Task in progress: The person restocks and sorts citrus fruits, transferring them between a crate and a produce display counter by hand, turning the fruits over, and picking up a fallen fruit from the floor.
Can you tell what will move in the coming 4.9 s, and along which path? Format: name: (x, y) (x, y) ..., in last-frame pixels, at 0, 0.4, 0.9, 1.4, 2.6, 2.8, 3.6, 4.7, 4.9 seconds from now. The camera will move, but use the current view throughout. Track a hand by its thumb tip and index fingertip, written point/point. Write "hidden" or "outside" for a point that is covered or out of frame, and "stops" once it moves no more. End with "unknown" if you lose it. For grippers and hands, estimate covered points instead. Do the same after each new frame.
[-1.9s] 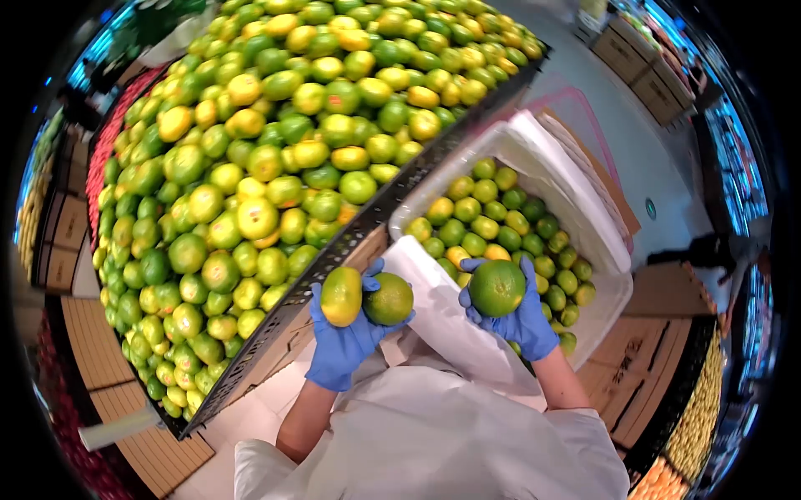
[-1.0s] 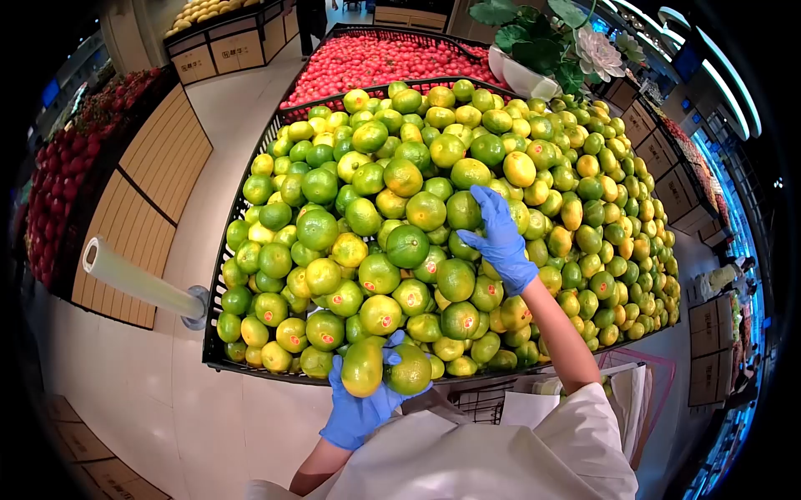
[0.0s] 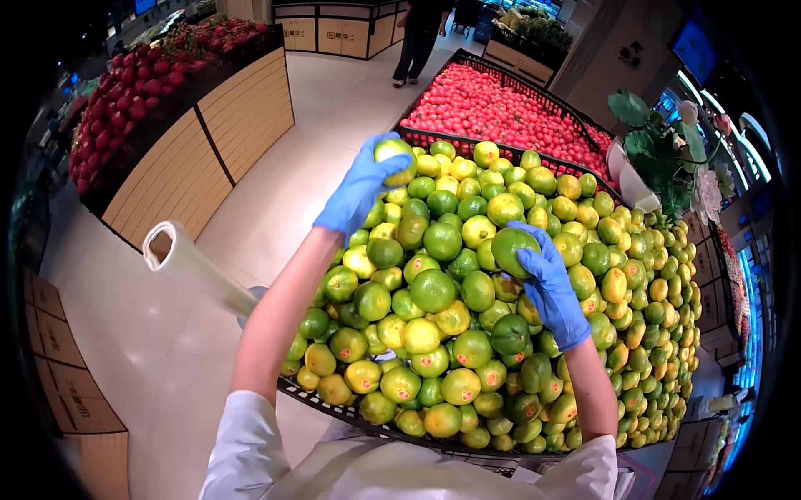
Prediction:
yellow-green citrus: (394, 160) (398, 149) (401, 139) hidden hidden hidden hidden hidden hidden
dark green citrus: (514, 251) (531, 271) (498, 223) (441, 126) hidden hidden hidden hidden hidden
green and yellow citrus: hidden hidden hidden hidden hidden outside outside (560, 496) (550, 463)
left hand: (408, 158)/(398, 141) (404, 142)/(414, 130) (438, 111)/(442, 104) (448, 139)/(445, 114) (608, 489)/(605, 487) outside outside outside/(594, 489) (578, 473)/(582, 441)
right hand: (519, 253)/(510, 228) (530, 261)/(531, 243) (500, 213)/(500, 202) (522, 217)/(505, 216) outside outside outside outside (601, 499)/(577, 489)

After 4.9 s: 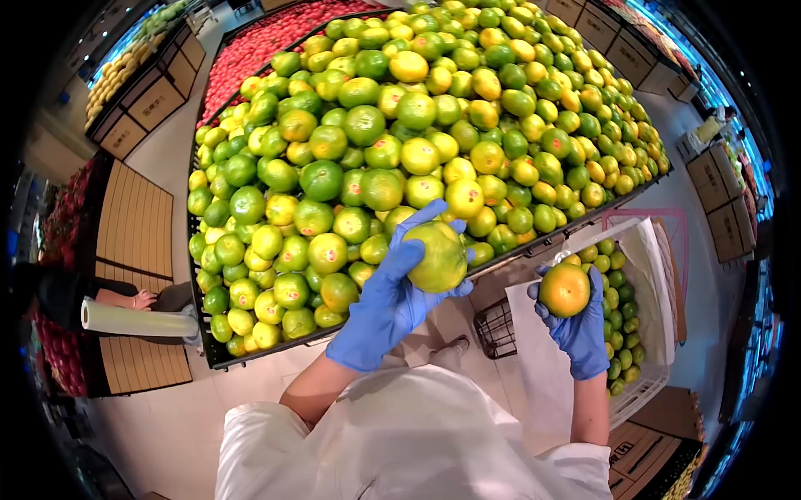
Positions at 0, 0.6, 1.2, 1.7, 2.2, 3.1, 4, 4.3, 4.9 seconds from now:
green and yellow citrus: (434, 256) (282, 162) (189, 158) (207, 120) (174, 128) hidden hidden hidden hidden
orange-yellow citrus: (564, 289) (406, 176) (406, 146) (298, 129) (239, 105) (235, 103) hidden hidden hidden
left hand: (414, 239)/(437, 205) (318, 178)/(224, 121) (196, 153)/(181, 141) (214, 118)/(203, 109) (176, 87)/(178, 79) (232, 91)/(220, 86) (602, 315)/(597, 320) (620, 331)/(614, 337) (602, 297)/(600, 301)
right hand: (595, 263)/(544, 269) (429, 134)/(371, 167) (426, 111)/(380, 139) (312, 92)/(282, 129) (242, 74)/(232, 103) (263, 96)/(260, 115) (607, 371)/(599, 364) (612, 398)/(624, 388) (621, 355)/(630, 348)

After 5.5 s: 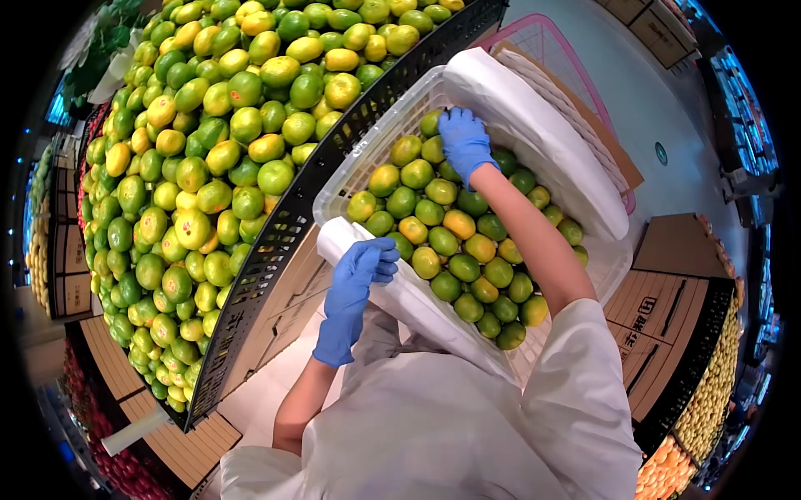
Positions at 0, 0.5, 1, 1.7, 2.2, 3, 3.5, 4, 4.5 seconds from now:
light green citrus: hidden (459, 118) (421, 231) (404, 267) (422, 296) (337, 339) (260, 390) (185, 424) (180, 430)
dark green citrus: hidden hidden (470, 147) (471, 149) (448, 251) (318, 306) (221, 373) (158, 411) (155, 419)
olive green citrus: hidden hidden hidden hidden hidden hidden (465, 165) (260, 244) (156, 367)
left hand: (373, 248)/(388, 244) (380, 252)/(394, 249) (402, 202)/(425, 198) (397, 219)/(427, 216) (428, 239)/(453, 252) (300, 295)/(342, 280) (212, 368)/(237, 340) (160, 414)/(165, 394) (162, 421)/(163, 408)
right hand: (445, 128)/(443, 117) (453, 121)/(458, 113) (416, 248)/(418, 205) (467, 166)/(469, 140) (457, 185)/(464, 162) (438, 172)/(450, 158) (445, 152)/(448, 158) (238, 263)/(242, 230) (162, 381)/(142, 365)

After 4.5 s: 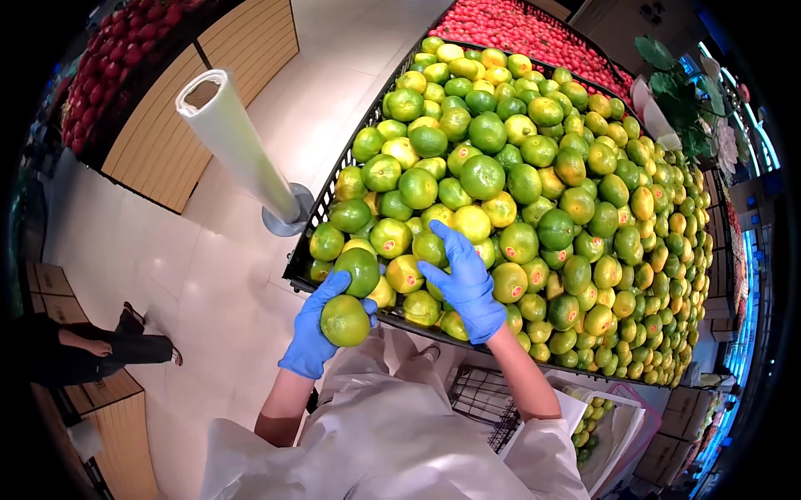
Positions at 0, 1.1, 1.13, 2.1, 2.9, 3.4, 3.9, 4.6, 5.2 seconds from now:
light green citrus: (344, 320) (306, 297) (304, 295) (338, 262) (342, 271) (335, 274) stops
dark green citrus: (357, 271) (368, 286) (369, 285) (375, 281) stops
left hand: (342, 275)/(358, 261) (279, 269)/(316, 266) (278, 269)/(313, 264) (346, 285)/(342, 241) (347, 297)/(342, 245) (344, 267)/(346, 241) (552, 430)/(559, 427) (566, 458)/(570, 455) (563, 462)/(564, 461)
right hand: (420, 267)/(438, 224) (370, 305)/(362, 259) (371, 305)/(364, 259) (375, 300)/(376, 255) (375, 297)/(379, 256) (434, 325)/(445, 298) (560, 460)/(571, 454) (558, 451)/(575, 439) (565, 447)/(574, 437)

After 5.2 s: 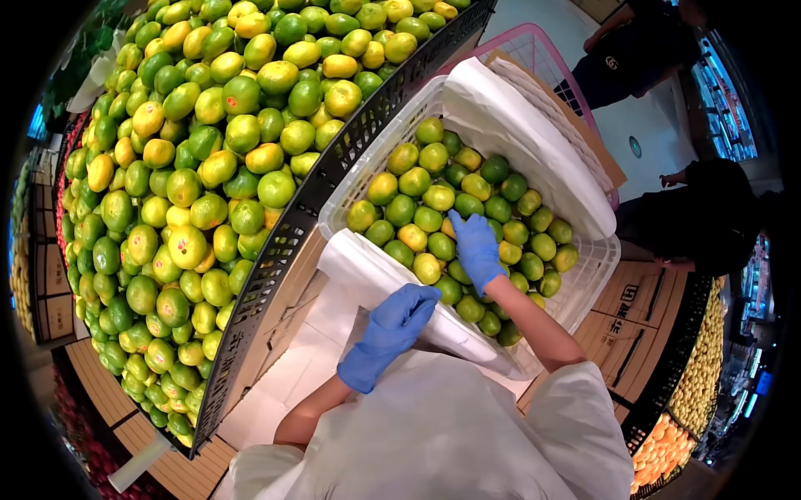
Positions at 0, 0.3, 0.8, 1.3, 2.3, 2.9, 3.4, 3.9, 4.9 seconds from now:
yellow-green citrus: (433, 156) (433, 156) (436, 170) (397, 247) (183, 426) (144, 406) stops
light green citrus: (429, 131) (429, 131) (429, 131) (424, 131) (216, 360) (142, 397) (132, 404) (102, 366) hidden
left hand: (427, 306)/(434, 296) (417, 296)/(423, 287) (385, 224)/(409, 219) (372, 223)/(402, 215) (181, 428)/(172, 417) (150, 400)/(134, 405) (144, 412)/(114, 397) (109, 366)/(104, 365) (83, 371)/(74, 365)
right hand: (464, 234)/(453, 213) (438, 184)/(443, 157) (426, 177)/(441, 149) (417, 144)/(432, 112) (231, 384)/(197, 335) (154, 412)/(128, 382) (148, 415)/(120, 387) (138, 381)/(129, 370) (170, 361)/(159, 352)

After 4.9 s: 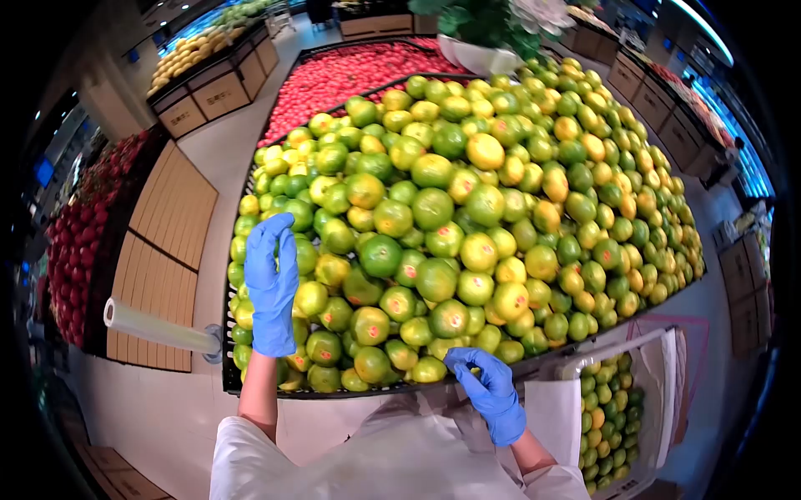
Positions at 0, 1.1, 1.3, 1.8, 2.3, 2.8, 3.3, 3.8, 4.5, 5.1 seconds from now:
yellow citrus: hidden (604, 352) (615, 362) (601, 399) (585, 395) (511, 391) (314, 405) (342, 368) (321, 374) (321, 373)
green citrus: hidden hidden hidden (638, 367) (625, 373) (607, 383) (321, 344) (324, 328) (270, 290) (262, 262)
left hand: (287, 237)/(286, 218) (595, 401)/(600, 396) (606, 393)/(606, 398) (618, 387)/(614, 383) (602, 373)/(598, 377) (516, 382)/(524, 369) (305, 401)/(304, 380) (346, 385)/(328, 350) (325, 386)/(290, 351) (297, 380)/(272, 353)
right hand: (455, 370)/(452, 353) (600, 356)/(616, 343) (608, 367)/(629, 356) (626, 391)/(639, 376) (611, 377)/(623, 362) (631, 365)/(599, 361) (332, 360)/(311, 322) (331, 348)/(319, 305) (285, 309)/(256, 273) (265, 268)/(244, 245)

